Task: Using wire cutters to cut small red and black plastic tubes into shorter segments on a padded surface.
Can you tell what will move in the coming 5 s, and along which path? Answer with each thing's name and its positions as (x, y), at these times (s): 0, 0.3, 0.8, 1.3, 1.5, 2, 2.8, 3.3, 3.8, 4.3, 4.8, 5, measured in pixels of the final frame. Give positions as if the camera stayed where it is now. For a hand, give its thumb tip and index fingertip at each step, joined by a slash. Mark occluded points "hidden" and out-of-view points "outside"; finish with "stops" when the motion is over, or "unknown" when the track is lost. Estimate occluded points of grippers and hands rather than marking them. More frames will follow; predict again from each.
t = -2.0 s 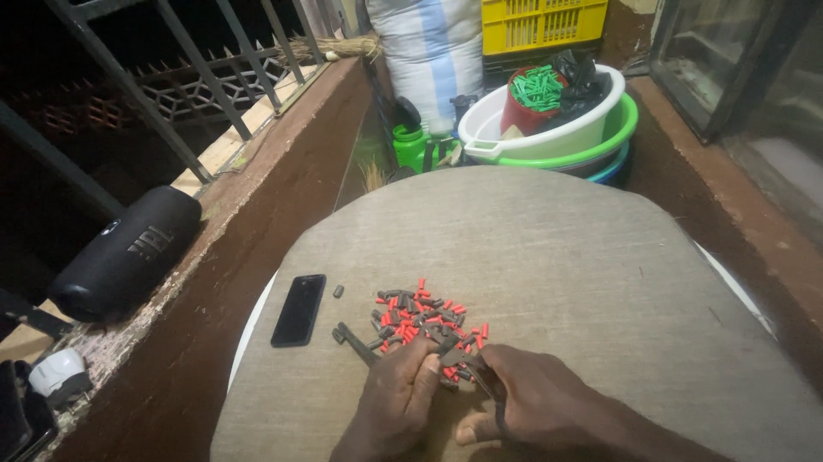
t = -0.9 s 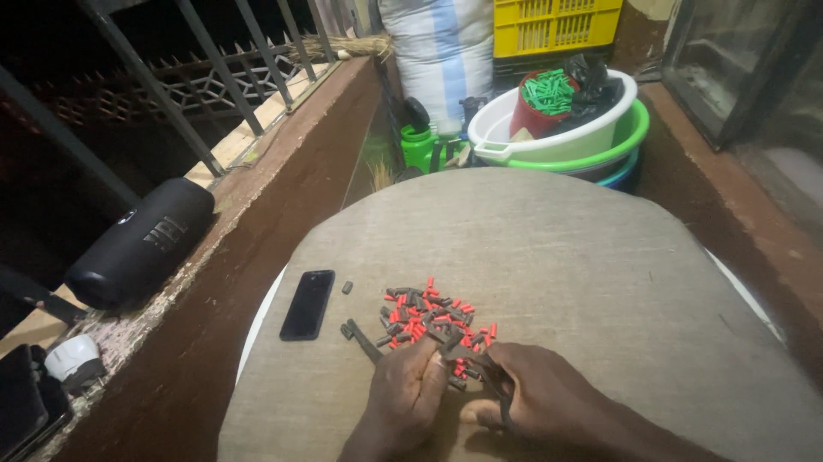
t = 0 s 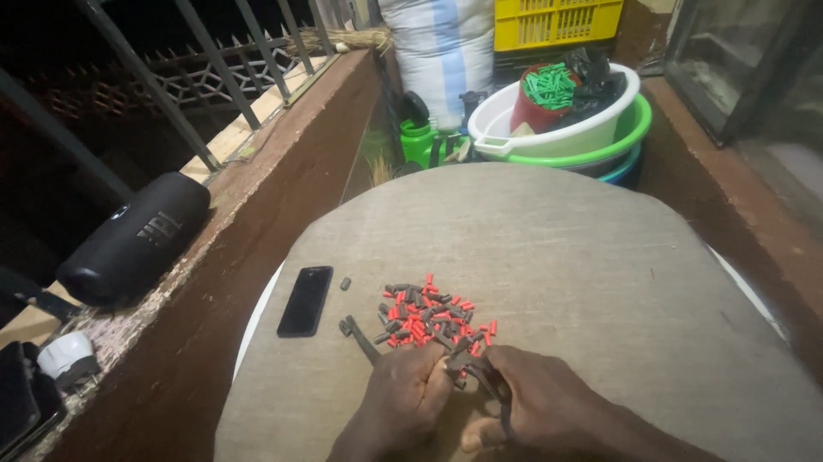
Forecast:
metal wire cutters: (486, 376) (482, 370) (487, 378) (485, 372) (487, 372) (517, 342) (501, 364) (495, 362) stops
left hand: (444, 363)/(428, 386) (441, 359)/(425, 384) (433, 372)/(411, 395) (444, 366)/(419, 392) (437, 372)/(414, 391) (432, 357)/(458, 336) (450, 357)/(452, 372) (451, 354)/(450, 371) (437, 352)/(431, 377) (453, 358)/(443, 383) (439, 357)/(440, 383) (442, 358)/(427, 389)
right hand: (462, 441)/(496, 397) (464, 407)/(502, 393) (481, 415)/(506, 403) (454, 412)/(506, 397) (480, 403)/(502, 398) (497, 386)/(518, 372) (484, 428)/(502, 378) (472, 425)/(499, 379) (473, 399)/(514, 391) (465, 440)/(477, 372) (479, 399)/(512, 388) (473, 402)/(497, 385)

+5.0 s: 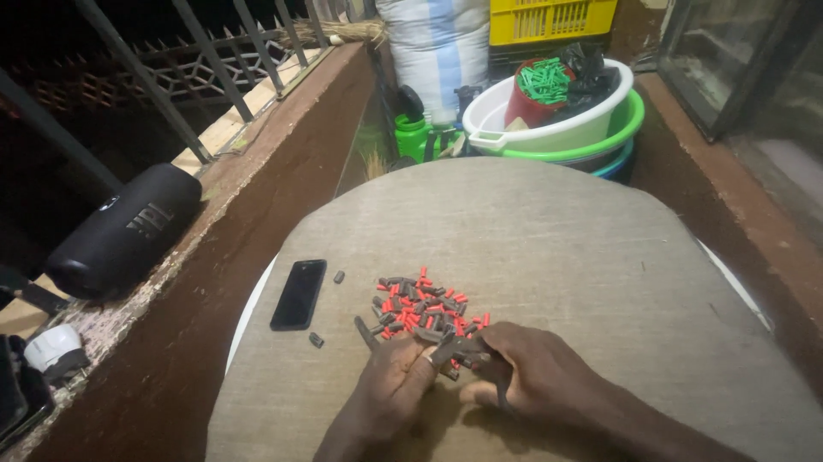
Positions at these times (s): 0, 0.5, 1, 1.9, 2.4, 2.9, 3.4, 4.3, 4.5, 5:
metal wire cutters: (485, 358) (484, 362) (481, 362) (482, 362) (507, 322) (502, 333) (494, 351) (485, 355) stops
left hand: (436, 351)/(420, 381) (444, 353)/(438, 382) (442, 356)/(433, 387) (447, 359)/(418, 388) (439, 359)/(464, 363) (420, 335)/(442, 309) (445, 341)/(441, 355) (442, 344)/(435, 363) (437, 341)/(431, 363) (436, 347)/(433, 370)
right hand: (467, 394)/(490, 377) (457, 417)/(487, 376) (477, 389)/(494, 375) (495, 391)/(496, 376) (494, 345)/(504, 356) (482, 382)/(489, 363) (471, 411)/(481, 369) (463, 423)/(469, 370) (455, 408)/(491, 378) (454, 419)/(477, 363)

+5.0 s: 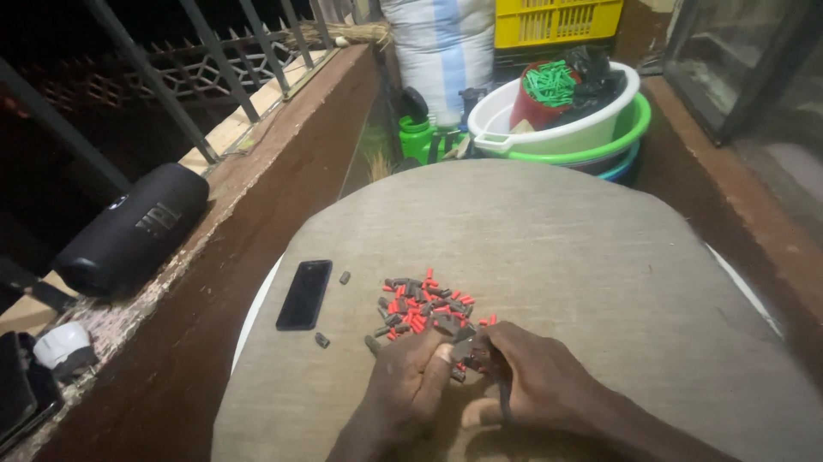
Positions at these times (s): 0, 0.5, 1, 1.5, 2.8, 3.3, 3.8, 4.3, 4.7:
long black plastic tube: (374, 345) (374, 344) (372, 344) (373, 347) (442, 327) (457, 336) (443, 333) (451, 337) (446, 342)
left hand: (446, 348)/(441, 371) (438, 347)/(436, 378) (434, 357)/(430, 382) (447, 365)/(421, 387) (432, 338)/(450, 325) (452, 349)/(443, 367) (435, 348)/(428, 373) (446, 351)/(435, 372) (440, 350)/(424, 385)
right hand: (463, 421)/(485, 365) (468, 388)/(498, 385) (479, 384)/(502, 383) (463, 430)/(480, 370) (485, 414)/(498, 369) (472, 430)/(489, 378) (464, 398)/(503, 384) (456, 423)/(488, 376) (474, 394)/(506, 387)

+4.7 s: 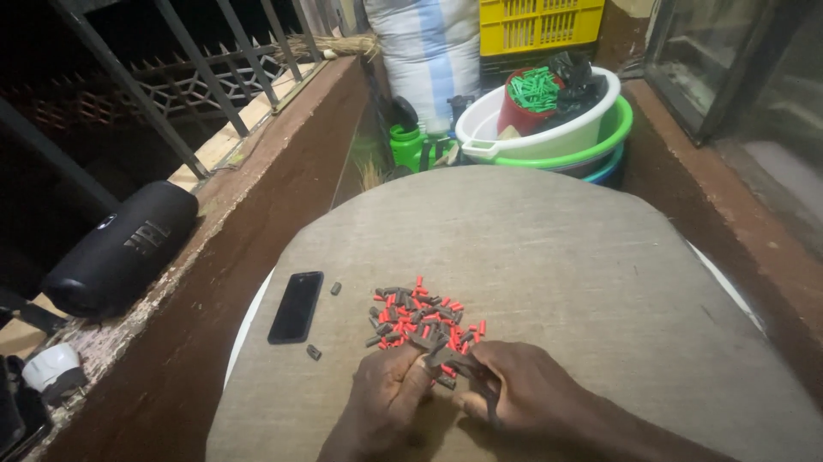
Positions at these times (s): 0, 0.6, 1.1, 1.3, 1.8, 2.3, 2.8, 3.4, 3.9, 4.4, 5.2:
metal wire cutters: (475, 370) (473, 370) (469, 372) (469, 373) (475, 372) (494, 339) (490, 356) (481, 368) (473, 370) stops
long black plastic tube: (436, 348) (442, 352) (437, 353) (438, 354) (423, 358) (415, 328) (434, 334) (443, 342) (430, 337) (445, 348) (435, 346)
left hand: (430, 356)/(416, 392) (440, 361)/(421, 386) (431, 363)/(404, 392) (440, 363)/(405, 391) (432, 362)/(432, 391) (411, 335)/(430, 313) (429, 347)/(436, 362) (434, 356)/(433, 381) (424, 352)/(413, 386) (434, 362)/(422, 388) (429, 362)/(414, 393)
right hand: (466, 398)/(497, 391) (450, 432)/(487, 390) (447, 400)/(489, 397) (465, 404)/(487, 394) (450, 391)/(491, 396) (467, 370)/(481, 356) (468, 413)/(480, 371) (461, 435)/(478, 391) (456, 402)/(495, 390) (457, 438)/(483, 388) (450, 414)/(493, 391)

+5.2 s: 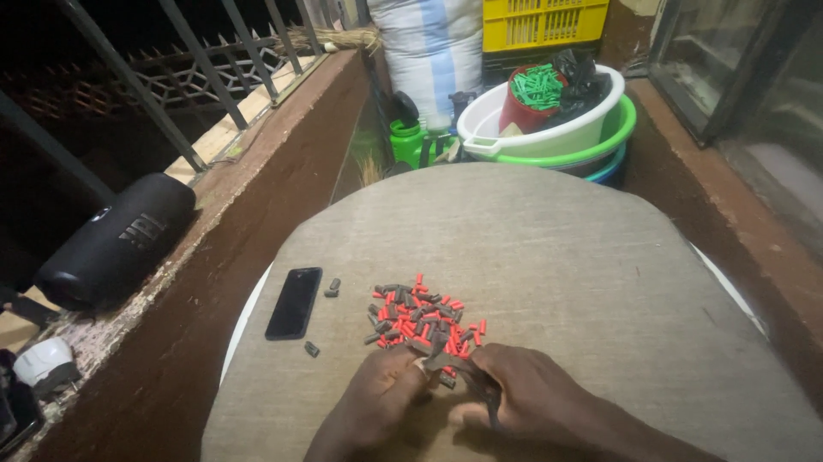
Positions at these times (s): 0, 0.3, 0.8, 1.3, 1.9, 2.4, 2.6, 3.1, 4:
metal wire cutters: (473, 373) (471, 373) (472, 375) (485, 351) (488, 360) (482, 363) (479, 367) (476, 366) (488, 346)
long black plastic tube: (436, 346) (442, 352) (436, 350) (418, 346) (430, 336) (444, 338) (439, 335) (437, 340) (442, 362)
left hand: (430, 363)/(413, 395) (435, 362)/(420, 396) (427, 370)/(406, 398) (416, 352)/(437, 361) (427, 347)/(438, 371) (433, 353)/(424, 375) (427, 351)/(422, 377) (426, 355)/(437, 364) (431, 358)/(424, 390)
right hand: (449, 416)/(493, 393) (452, 429)/(483, 394) (461, 408)/(488, 396) (467, 384)/(496, 378) (467, 420)/(484, 377) (461, 428)/(481, 380) (452, 420)/(483, 388) (454, 423)/(482, 384) (475, 387)/(483, 364)

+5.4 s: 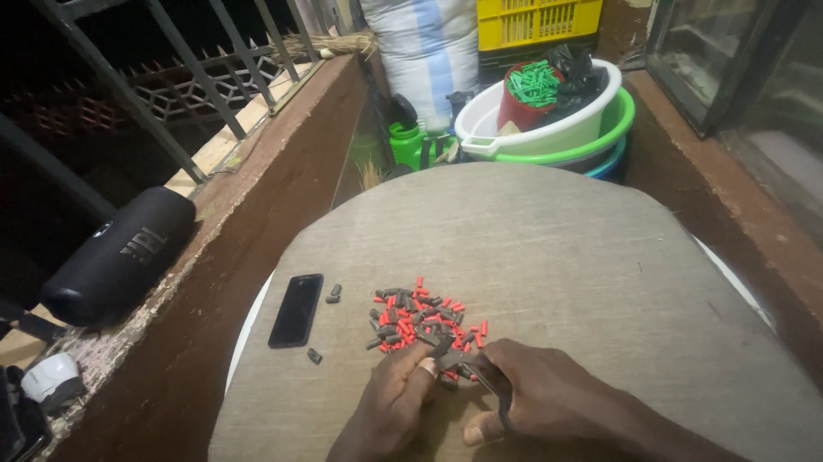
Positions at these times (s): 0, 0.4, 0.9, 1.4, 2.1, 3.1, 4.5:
long black plastic tube: (440, 348) (432, 343) (432, 345) (429, 352) (441, 352) (438, 355) (411, 342)
left hand: (430, 361)/(433, 384) (424, 355)/(427, 384) (429, 354)/(441, 374) (420, 357)/(419, 391) (430, 369)/(422, 396) (436, 369)/(426, 397) (404, 350)/(427, 376)
right hand: (467, 438)/(495, 394) (448, 422)/(493, 396) (462, 417)/(490, 394) (448, 417)/(490, 400) (456, 437)/(477, 385) (451, 438)/(481, 399) (472, 417)/(495, 390)

